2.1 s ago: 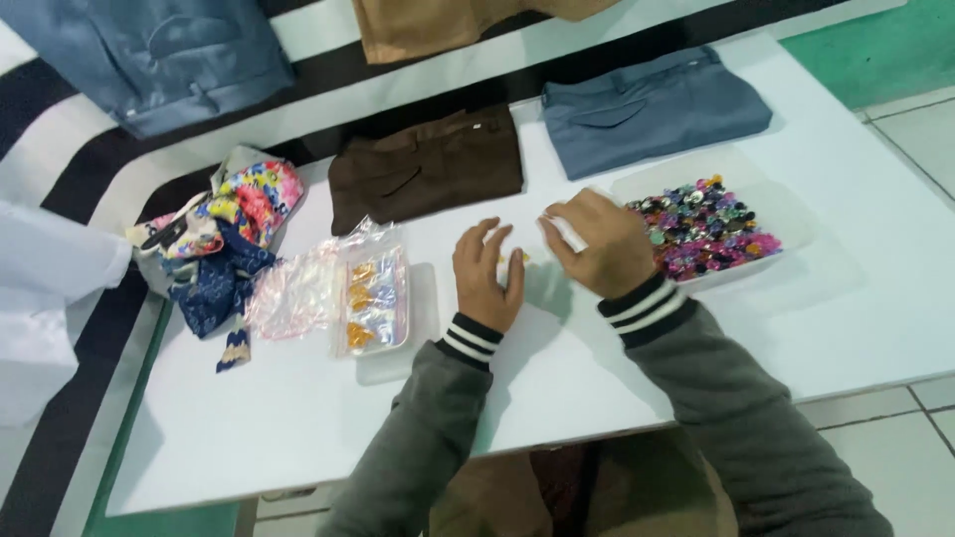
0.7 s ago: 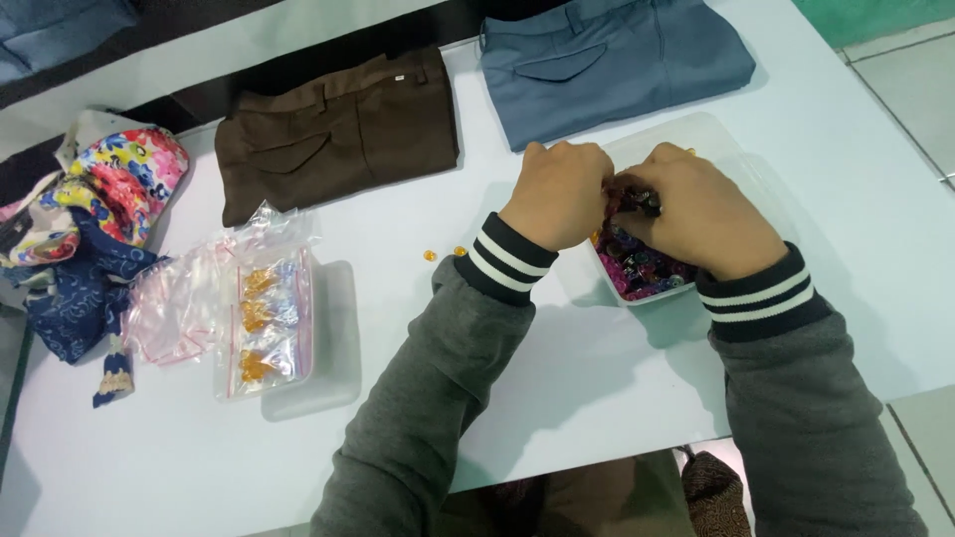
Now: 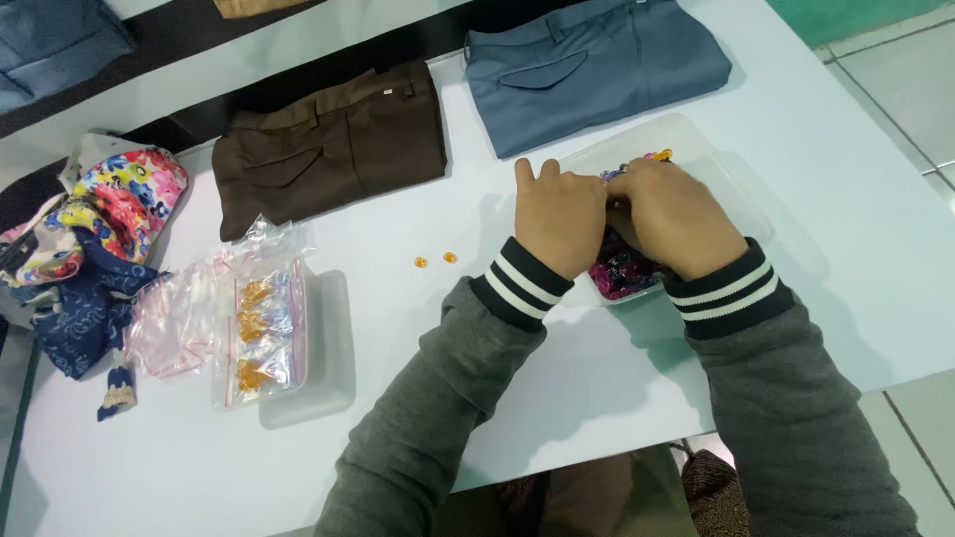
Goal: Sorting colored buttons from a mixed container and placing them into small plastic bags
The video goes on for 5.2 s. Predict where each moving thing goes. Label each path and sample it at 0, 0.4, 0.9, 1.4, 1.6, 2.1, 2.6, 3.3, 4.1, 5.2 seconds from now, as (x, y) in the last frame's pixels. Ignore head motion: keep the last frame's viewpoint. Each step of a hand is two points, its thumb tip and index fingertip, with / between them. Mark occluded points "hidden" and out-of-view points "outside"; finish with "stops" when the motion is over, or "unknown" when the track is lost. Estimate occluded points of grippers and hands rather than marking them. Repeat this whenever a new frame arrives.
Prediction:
amber button: hidden hidden hidden (595, 145) (594, 145) (591, 141) (594, 148) (569, 140) (547, 196) (561, 205)
left hand: (573, 213)/(578, 216) (598, 172)/(619, 157) (623, 155)/(624, 150) (595, 152)/(593, 138) (592, 151)/(594, 137) (589, 149)/(597, 141) (594, 159)/(598, 149) (573, 151)/(574, 134) (549, 202)/(548, 192) (565, 212)/(564, 196)
right hand: (617, 218)/(606, 208) (635, 189)/(621, 167) (630, 163)/(624, 153) (607, 216)/(616, 217) (638, 181)/(632, 182) (644, 168)/(650, 182) (619, 194)/(624, 191) (617, 163)/(607, 154) (613, 153)/(615, 138) (616, 180)/(619, 168)

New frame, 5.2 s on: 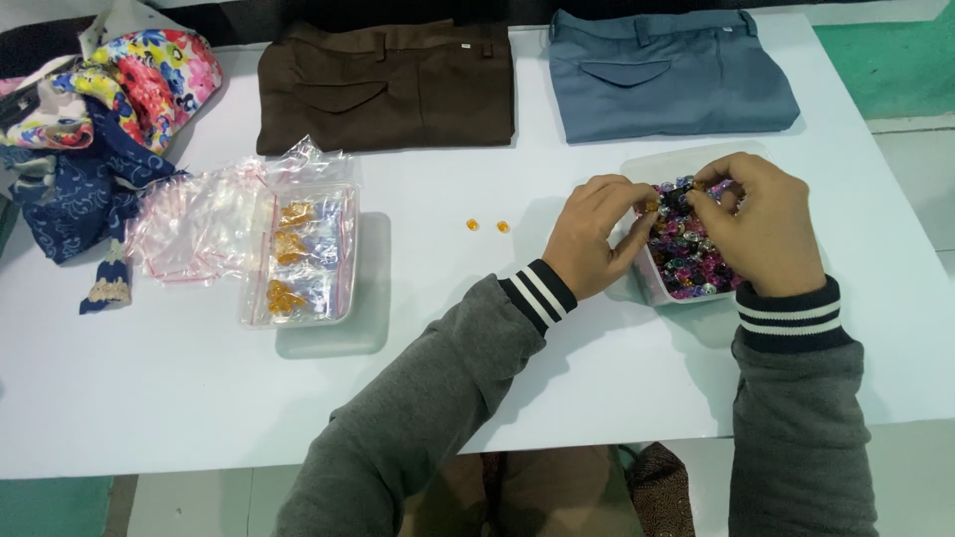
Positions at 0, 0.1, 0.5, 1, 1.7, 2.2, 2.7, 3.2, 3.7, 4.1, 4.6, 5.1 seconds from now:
amber button: (651, 206) (649, 203) (641, 203) (644, 200) (647, 197) (644, 197) (566, 278) (488, 261) (477, 253) stops
amber button: (697, 185) (696, 179) (688, 182) (678, 177) hidden hidden (587, 259) (601, 253) (539, 257) (492, 260) (495, 252) (496, 253)
left hand: (651, 214)/(656, 198) (650, 211)/(649, 199) (640, 212)/(642, 200) (638, 210)/(646, 192) (641, 206)/(646, 193) (640, 206)/(645, 189) (563, 290)/(564, 274) (488, 272)/(487, 262) (479, 266)/(474, 252) (481, 254)/(462, 216) (486, 264)/(479, 227) (485, 257)/(474, 221)
right hand: (694, 195)/(700, 185) (693, 185)/(701, 178) (677, 182)/(693, 178) (680, 179)/(681, 171) (659, 188)/(660, 181) (665, 183)/(668, 174) (582, 256)/(591, 254) (605, 259)/(609, 252) (503, 256)/(510, 254) (496, 262)/(517, 226) (499, 258)/(509, 230) (505, 257)/(510, 234)

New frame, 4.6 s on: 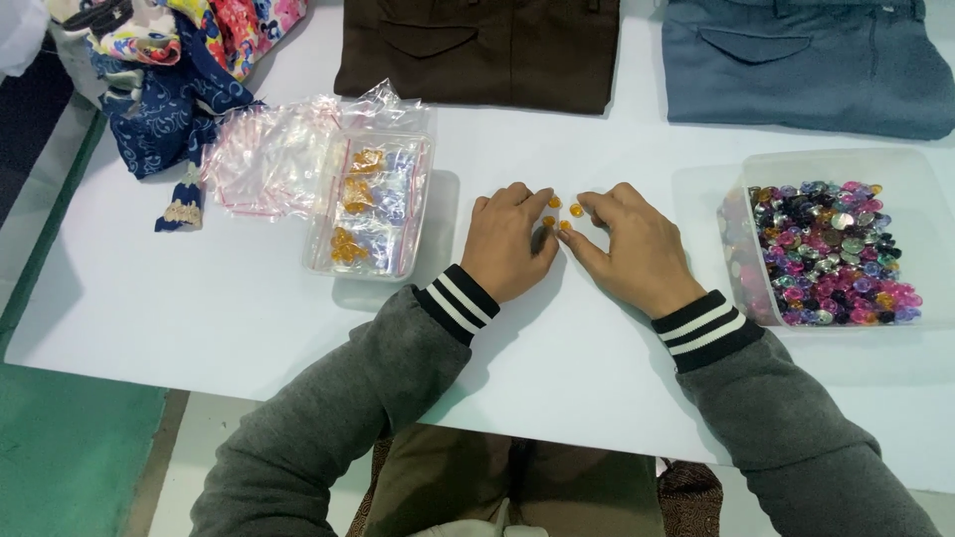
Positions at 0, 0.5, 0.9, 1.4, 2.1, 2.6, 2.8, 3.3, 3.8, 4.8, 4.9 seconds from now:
left hand: (549, 237)/(548, 196) (551, 229)/(544, 189) (553, 228)/(551, 200) (552, 221)/(555, 196) (769, 209)/(782, 199) (733, 202)/(748, 214) (772, 206)/(767, 196) (770, 186)/(788, 172) (767, 189)/(775, 183) (784, 180)/(793, 181) (788, 182)/(806, 165)
right hand: (567, 232)/(581, 204) (573, 232)/(582, 208) (577, 232)/(582, 203) (857, 146)/(866, 215) (814, 217)/(791, 230) (827, 200)/(819, 203) (802, 184)/(800, 188) (810, 175)/(800, 202) (818, 179)/(826, 216) (812, 178)/(814, 197) (807, 160)/(803, 175)

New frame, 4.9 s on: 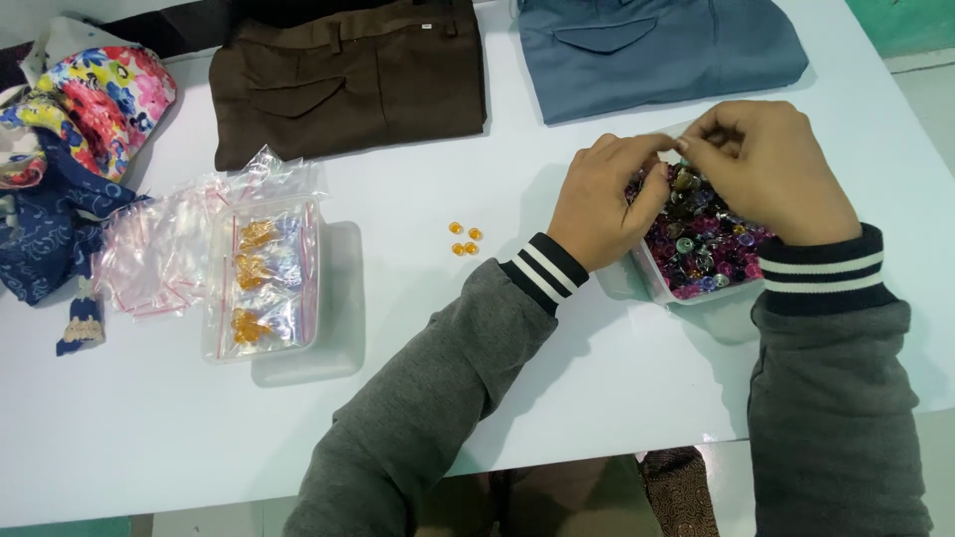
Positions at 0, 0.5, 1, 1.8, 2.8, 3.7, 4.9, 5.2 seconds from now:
left hand: (663, 169)/(676, 148) (666, 182)/(656, 192) (660, 170)/(672, 181) (664, 166)/(666, 142) (662, 162)/(666, 153) (650, 164)/(649, 159) stops
right hand: (679, 142)/(681, 155) (694, 146)/(689, 149) (689, 184)/(688, 202) (667, 140)/(666, 145) (674, 142)/(671, 136) (677, 182)/(661, 177) (656, 191)/(687, 215) (681, 171)/(666, 162)

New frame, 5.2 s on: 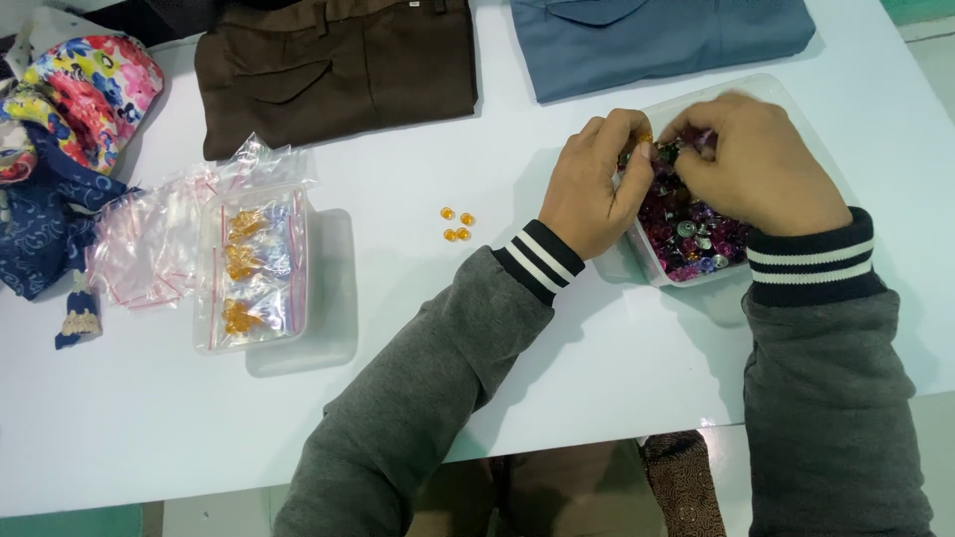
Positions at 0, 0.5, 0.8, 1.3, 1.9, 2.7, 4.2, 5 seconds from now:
amber button: (449, 234) (449, 234) (449, 234) (449, 234) (449, 234) (449, 234) (449, 234) (456, 257)
amber button: (645, 137) (645, 135) (644, 137) (647, 136) (648, 140) hidden (438, 227) (441, 226)
left hand: (644, 151)/(647, 146) (642, 150)/(646, 146) (642, 148)/(646, 146) (645, 150)/(648, 144) (644, 149)/(649, 145) (596, 238)/(586, 229) (439, 235)/(439, 221) (450, 268)/(441, 257)
right hand: (682, 152)/(667, 143) (668, 174)/(656, 153) (691, 150)/(682, 162) (717, 143)/(699, 143) (680, 164)/(666, 164) (677, 110)/(679, 141) (461, 223)/(461, 218) (470, 256)/(468, 246)

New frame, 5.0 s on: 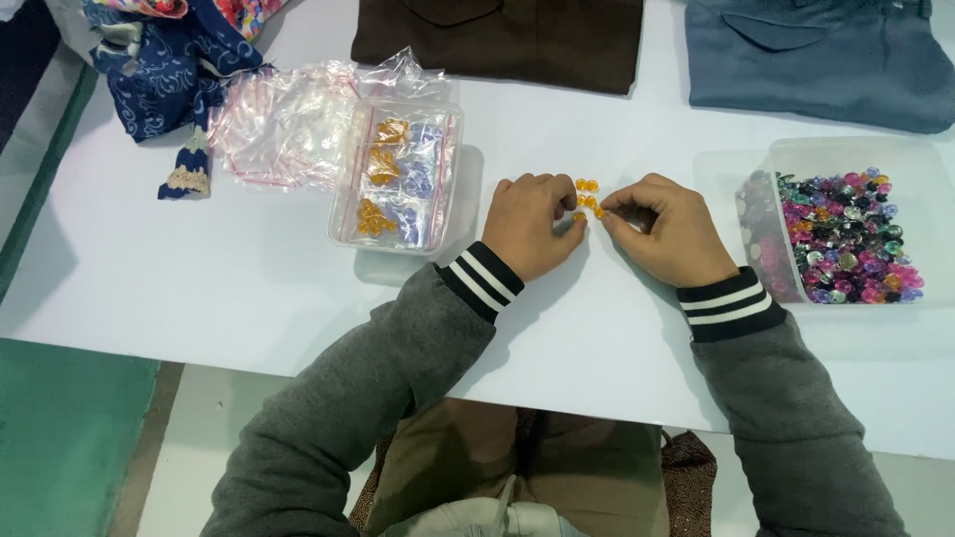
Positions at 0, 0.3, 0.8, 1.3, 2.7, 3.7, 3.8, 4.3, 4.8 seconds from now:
amber button: (600, 213) (592, 214) (592, 215) (589, 215) (573, 213) stops
left hand: (578, 225)/(571, 212) (574, 222)/(572, 213) (578, 214)/(573, 211) (579, 209)/(572, 210) (583, 200)/(583, 202) (784, 192)/(781, 205) (783, 195)/(781, 206) (794, 191)/(786, 203) (784, 197)/(773, 210)
right hand: (605, 218)/(604, 209) (603, 220)/(600, 211) (604, 222)/(603, 214) (607, 228)/(607, 214) (851, 182)/(872, 158) (854, 197)/(837, 179) (845, 207)/(824, 191) (849, 198)/(840, 191) (848, 214)/(816, 181)

